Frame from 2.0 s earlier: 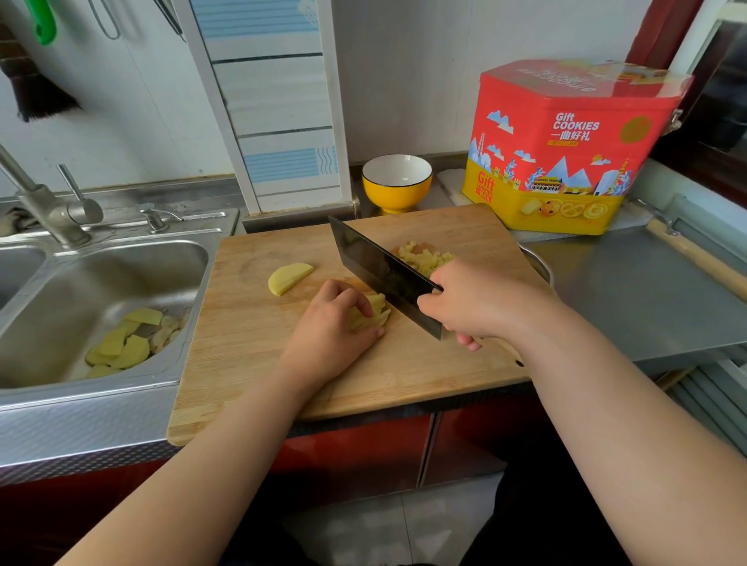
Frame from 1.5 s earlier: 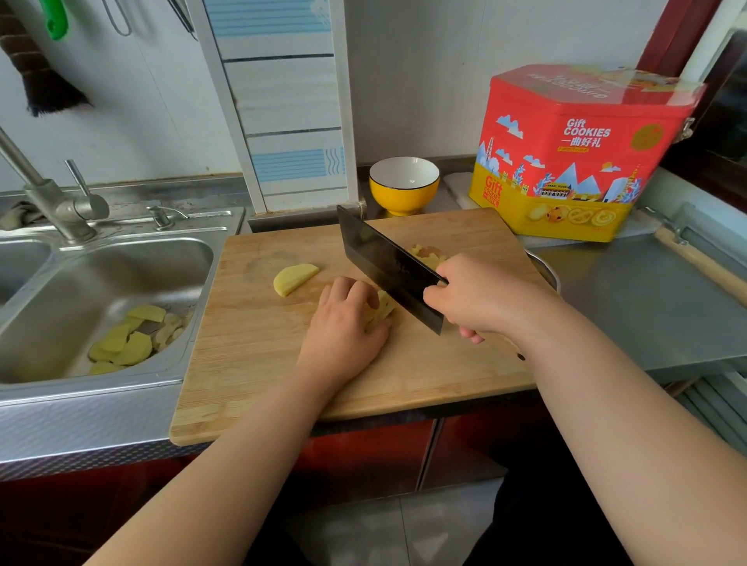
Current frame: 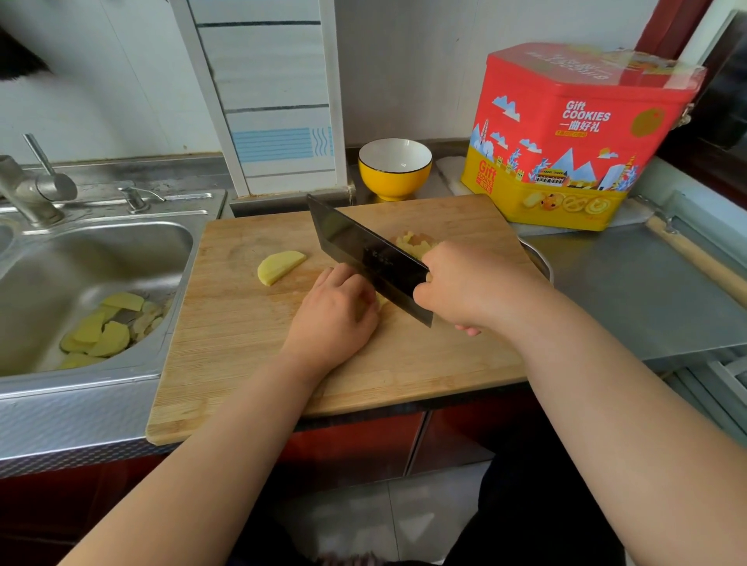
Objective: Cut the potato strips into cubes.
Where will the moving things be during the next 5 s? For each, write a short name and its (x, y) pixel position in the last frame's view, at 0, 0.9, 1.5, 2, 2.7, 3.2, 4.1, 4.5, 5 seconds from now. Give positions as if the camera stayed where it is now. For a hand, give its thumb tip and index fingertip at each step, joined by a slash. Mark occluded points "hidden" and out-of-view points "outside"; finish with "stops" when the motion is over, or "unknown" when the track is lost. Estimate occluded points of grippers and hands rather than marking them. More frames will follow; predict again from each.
cleaver with wooden handle: (376, 260) (369, 262) (383, 252) (364, 271) (366, 272) (367, 276) (360, 282) (375, 261) (358, 282)
bunch of potato strips: (381, 302) (377, 306) (364, 303) (366, 307) (369, 313) (369, 316) (368, 321) (357, 318) (365, 325)
left hand: (373, 304)/(370, 300) (368, 303)/(365, 300) (371, 305)/(368, 300) (366, 306)/(364, 302) (361, 307)/(358, 305) (362, 307)/(357, 305) (359, 313)/(356, 309) (355, 311)/(353, 308) (355, 318)/(354, 315)
right hand: (424, 283)/(426, 286) (416, 283)/(417, 285) (425, 281)/(427, 278) (410, 295)/(411, 284) (414, 291)/(418, 295) (411, 301)/(415, 297) (406, 308)/(408, 304) (417, 293)/(418, 285) (407, 309)/(405, 295)

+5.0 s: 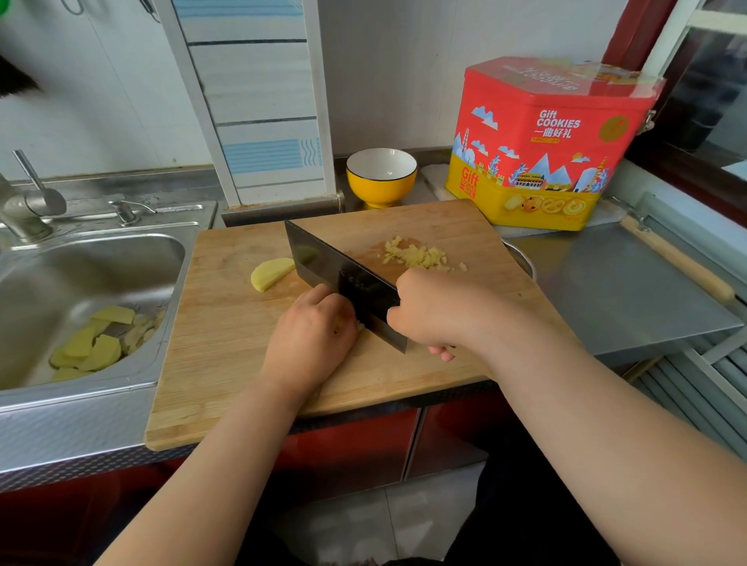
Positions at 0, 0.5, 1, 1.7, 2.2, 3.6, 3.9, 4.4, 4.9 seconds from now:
cleaver with wooden handle: (350, 284) (368, 267) (349, 286) (348, 280) (338, 288) (338, 285) (332, 293) (328, 286) (323, 289)
bunch of potato strips: (358, 326) (347, 323) (347, 326) (346, 329) hidden (336, 336) stops
left hand: (348, 319)/(347, 317) (350, 317)/(349, 317) (348, 323)/(346, 321) (341, 322)/(338, 324) (342, 324)/(337, 326) (330, 327)/(326, 328) (335, 340)/(324, 325) (334, 339)/(327, 337) (323, 340)/(324, 340)
right hand: (398, 308)/(396, 295) (407, 293)/(408, 275) (397, 311)/(399, 301) (395, 303)/(405, 305) (388, 318)/(393, 319) (380, 309)/(392, 312) (376, 311)/(391, 320) (370, 310)/(381, 305) (370, 307)/(378, 312)

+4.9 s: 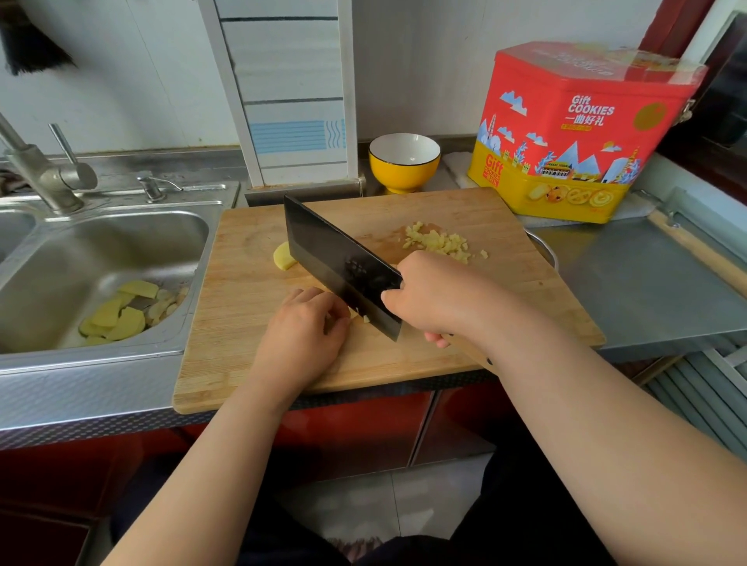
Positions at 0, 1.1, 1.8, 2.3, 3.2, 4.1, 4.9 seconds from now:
cleaver with wooden handle: (347, 267) (342, 279) (404, 227) (384, 248) (329, 287) (382, 266) (448, 188)
bunch of potato strips: (354, 315) hidden (385, 299) (359, 296) hidden hidden hidden
left hand: (343, 318)/(344, 319) (335, 318)/(335, 313) (384, 322)/(378, 287) (320, 259)/(310, 257) (231, 276)/(233, 245) (235, 274)/(237, 245) (288, 233)/(293, 206)
right hand: (392, 287)/(400, 293) (389, 297)/(398, 303) (428, 261)/(437, 274) (413, 271)/(419, 280) (373, 303)/(374, 308) (419, 282)/(424, 287) (480, 214)/(484, 213)

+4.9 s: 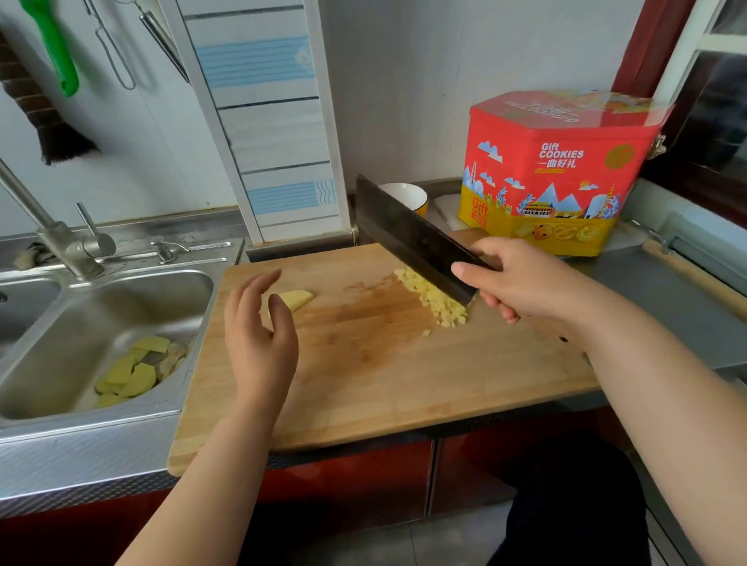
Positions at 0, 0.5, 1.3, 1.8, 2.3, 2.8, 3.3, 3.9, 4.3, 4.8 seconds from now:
cleaver with wooden handle: (420, 243) (424, 296) (464, 311) (472, 294) (438, 262) (366, 265) (367, 299) (341, 315) (347, 316) (351, 314)
half-moon potato slice: (293, 301) (293, 301) (293, 301) (293, 301) (297, 298) (307, 318) (324, 344) (338, 356) (353, 366) (352, 371)
left hand: (273, 295)/(277, 269) (440, 309)/(454, 276) (429, 273)/(431, 251) (395, 235)/(398, 242) (298, 293)/(279, 271) (310, 326)/(296, 296) (325, 352)/(304, 320) (353, 371)/(327, 337) (350, 376)/(348, 370) (374, 388)/(353, 363)
right hand: (452, 266)/(457, 263) (440, 338)/(477, 304) (475, 354)/(521, 320) (495, 344)/(545, 320) (462, 315)/(505, 297) (399, 316)/(429, 301) (384, 314)/(397, 293) (363, 324)/(377, 316) (375, 326)/(383, 328) (381, 326)/(385, 322)

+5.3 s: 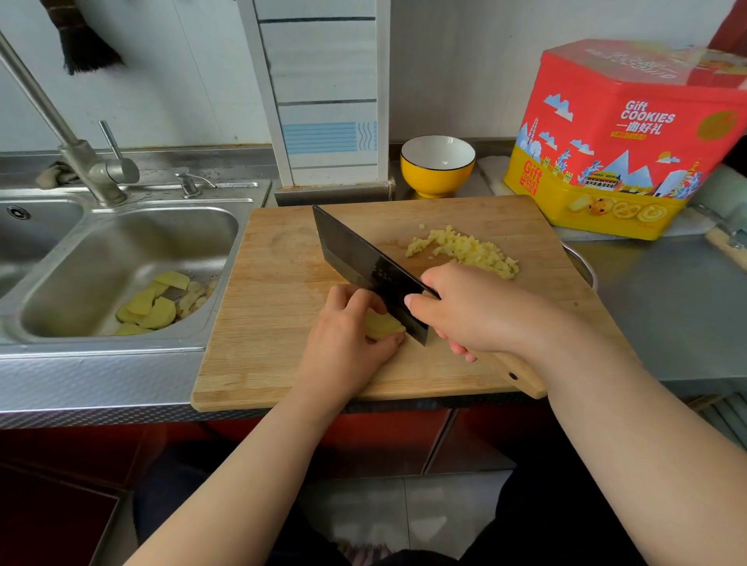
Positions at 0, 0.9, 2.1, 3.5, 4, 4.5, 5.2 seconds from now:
cleaver with wooden handle: (376, 273) (378, 274) (391, 263) (384, 269) (380, 277) (372, 285) (374, 276)
left hand: (401, 338)/(379, 312) (380, 317)/(380, 314) (381, 318)/(376, 317) (372, 322)/(371, 323) (373, 323)/(372, 323) (373, 323)/(372, 321) (365, 323)/(367, 323)
right hand: (410, 291)/(432, 309) (425, 306)/(438, 314) (441, 304)/(443, 296) (434, 296)/(452, 304) (430, 299)/(439, 299) (426, 308)/(430, 308) (424, 305)/(441, 316)

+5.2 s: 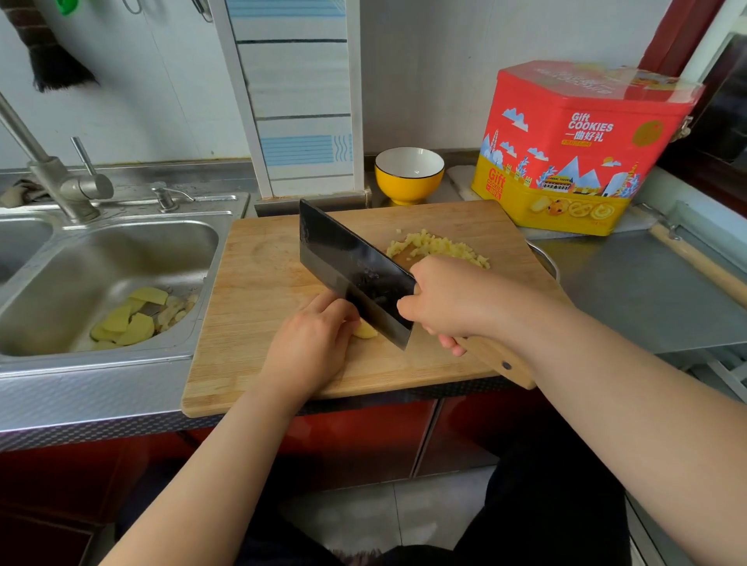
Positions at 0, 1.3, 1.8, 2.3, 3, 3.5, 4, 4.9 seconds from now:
cleaver with wooden handle: (358, 273) (350, 281) (345, 279) (363, 301) (355, 292) (351, 292) (349, 291) (342, 286)
left hand: (351, 321)/(353, 321) (346, 324)/(348, 326) (348, 323)/(348, 326) (392, 240)/(373, 256) (393, 278)/(372, 305) (389, 290)/(364, 305) (387, 286)/(365, 307) (407, 258)/(387, 285)
right hand: (406, 298)/(422, 307) (399, 303)/(417, 311) (388, 310)/(401, 322) (383, 321)/(400, 311) (376, 344)/(384, 324) (366, 341)/(372, 305) (357, 334)/(368, 293) (351, 330)/(361, 287)

